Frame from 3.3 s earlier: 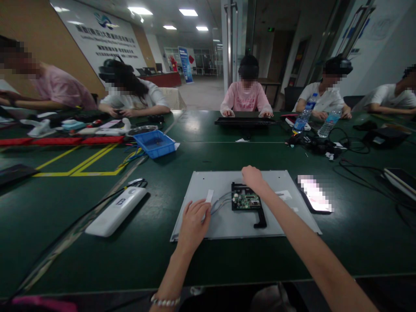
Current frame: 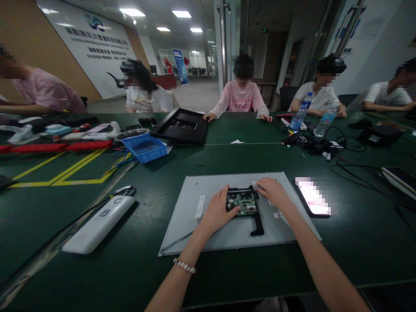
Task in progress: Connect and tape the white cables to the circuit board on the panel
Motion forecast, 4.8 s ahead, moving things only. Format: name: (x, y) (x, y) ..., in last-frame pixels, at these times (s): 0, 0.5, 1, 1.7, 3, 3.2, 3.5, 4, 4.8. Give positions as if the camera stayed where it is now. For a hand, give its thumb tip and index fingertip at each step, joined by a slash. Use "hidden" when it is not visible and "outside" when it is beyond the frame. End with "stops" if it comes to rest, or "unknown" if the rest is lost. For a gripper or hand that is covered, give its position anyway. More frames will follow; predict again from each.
small white tape piece: (255, 186) hidden hidden (234, 186) stops
small white tape piece: hidden hidden hidden hidden (273, 199) (271, 199) (261, 206) stops
left hand: (238, 207)/(230, 186) (238, 207)/(230, 185) (239, 208)/(229, 186) (239, 208)/(230, 185) (249, 212)/(251, 197) (253, 218)/(256, 202) (255, 219)/(259, 204) (261, 220)/(262, 209) (204, 204)/(210, 195)
right hand: (258, 188)/(257, 186) (257, 182)/(255, 183) (237, 189)/(238, 191) (253, 187)/(249, 185) (280, 204)/(278, 203) (274, 203)/(273, 202) (264, 202)/(263, 203) (264, 205)/(262, 204) (267, 205)/(263, 205)

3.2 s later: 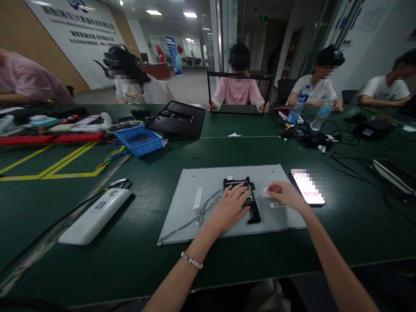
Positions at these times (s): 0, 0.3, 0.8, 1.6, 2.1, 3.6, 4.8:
long white tape strip: (198, 198) (198, 198) (198, 198) (200, 192) (203, 198) (209, 211) (197, 196)
small white tape piece: (266, 190) (256, 197) stops
left hand: (249, 207)/(252, 193) (251, 208)/(254, 194) (256, 210)/(257, 200) (200, 195)/(206, 187) (195, 188)/(197, 188) (209, 213)/(209, 201) (200, 213)/(206, 211)
right hand: (269, 194)/(268, 193) (260, 193)/(258, 194) (260, 195)/(257, 195) (262, 196)/(259, 195) (260, 194)/(256, 194) (226, 249)/(217, 235) (262, 199)/(256, 192)

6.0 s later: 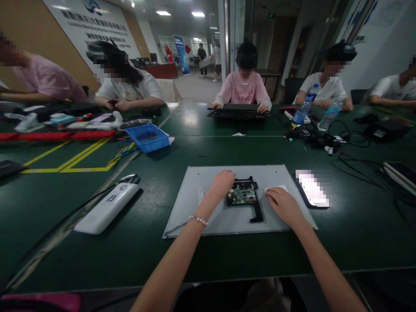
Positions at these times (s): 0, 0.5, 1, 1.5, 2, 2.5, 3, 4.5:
small white tape piece: (233, 177) (234, 173) (235, 173) (237, 174) (237, 174) (237, 174) (237, 174) (251, 175)
left hand: (233, 179)/(233, 182) (233, 176)/(234, 172) (233, 172)/(235, 172) (227, 173)/(225, 165) (206, 199)/(209, 186) (212, 192)/(216, 177) (242, 214)/(244, 190) (237, 209)/(234, 181)
right hand: (271, 198)/(264, 195) (272, 197)/(265, 193) (264, 202)/(258, 194) (256, 210)/(250, 197) (256, 210)/(249, 199) (259, 205)/(252, 195) (272, 194)/(269, 191) (257, 176)/(254, 176)

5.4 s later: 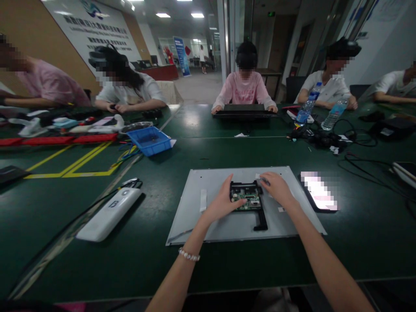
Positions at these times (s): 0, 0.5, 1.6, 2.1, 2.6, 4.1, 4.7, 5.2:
long white tape strip: (203, 199) (203, 199) (203, 199) (203, 199) (203, 199) hidden (205, 201) (214, 209)
small white tape piece: (257, 177) (257, 178) (247, 181) stops
small white tape piece: hidden hidden hidden (272, 194) (272, 195) (265, 201) (265, 203) (266, 207)
left hand: (244, 200)/(232, 175) (240, 211)/(234, 178) (240, 212)/(235, 180) (245, 211)/(239, 178) (250, 210)/(257, 190) (221, 189)/(225, 180) (203, 192)/(204, 191) (213, 202)/(215, 198)
right hand: (262, 181)/(259, 178) (260, 177)/(256, 177) (253, 185)/(248, 184) (274, 194)/(272, 188) (275, 195)/(272, 194) (269, 195)/(265, 195) (267, 195)/(262, 195) (236, 220)/(226, 210)

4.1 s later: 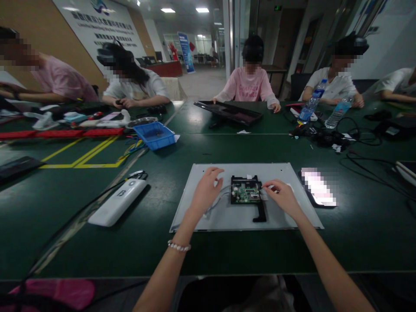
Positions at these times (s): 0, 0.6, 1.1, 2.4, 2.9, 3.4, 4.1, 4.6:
long white tape strip: hidden (206, 192) (215, 200) (215, 201) (213, 195) (208, 191) stops
small white tape piece: (249, 177) (249, 177) (249, 177) (249, 177) (249, 177) (249, 177) (250, 175) (241, 173)
small white tape piece: (264, 194) (264, 196) (265, 199) hidden (265, 195) (273, 189) stops
left hand: (222, 181)/(226, 173) (205, 184)/(206, 183) (214, 193)/(216, 190) (217, 213)/(219, 203) (211, 206)/(219, 200) (211, 201)/(215, 197) (247, 174)/(248, 176) (238, 175)/(239, 170)
right hand: (268, 189)/(264, 188) (266, 188)/(261, 188) (236, 210)/(226, 200) (260, 195)/(253, 189) (267, 198)/(263, 193) (277, 190)/(274, 185) (274, 190)/(269, 187) (272, 193)/(267, 187)

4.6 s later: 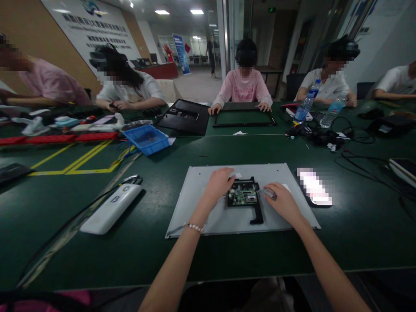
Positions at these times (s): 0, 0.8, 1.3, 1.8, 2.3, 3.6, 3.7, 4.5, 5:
small white tape piece: (266, 192) hidden hidden hidden hidden (268, 192) (268, 192) (258, 196) (257, 195)
left hand: (234, 177)/(235, 172) (233, 207)/(231, 176) (233, 209)/(230, 176) (233, 209)/(229, 175) (234, 210)/(230, 176) (244, 202)/(249, 187) (243, 203)/(249, 188) (251, 205)/(257, 195) (256, 208)/(259, 200)
right hand: (268, 195)/(263, 189) (253, 182)/(249, 177) (239, 177)/(240, 179) (237, 177)/(235, 178) (236, 178)/(234, 179) (271, 196)/(269, 189) (271, 195)/(268, 190) (263, 195)/(262, 193) (262, 198)/(260, 196)

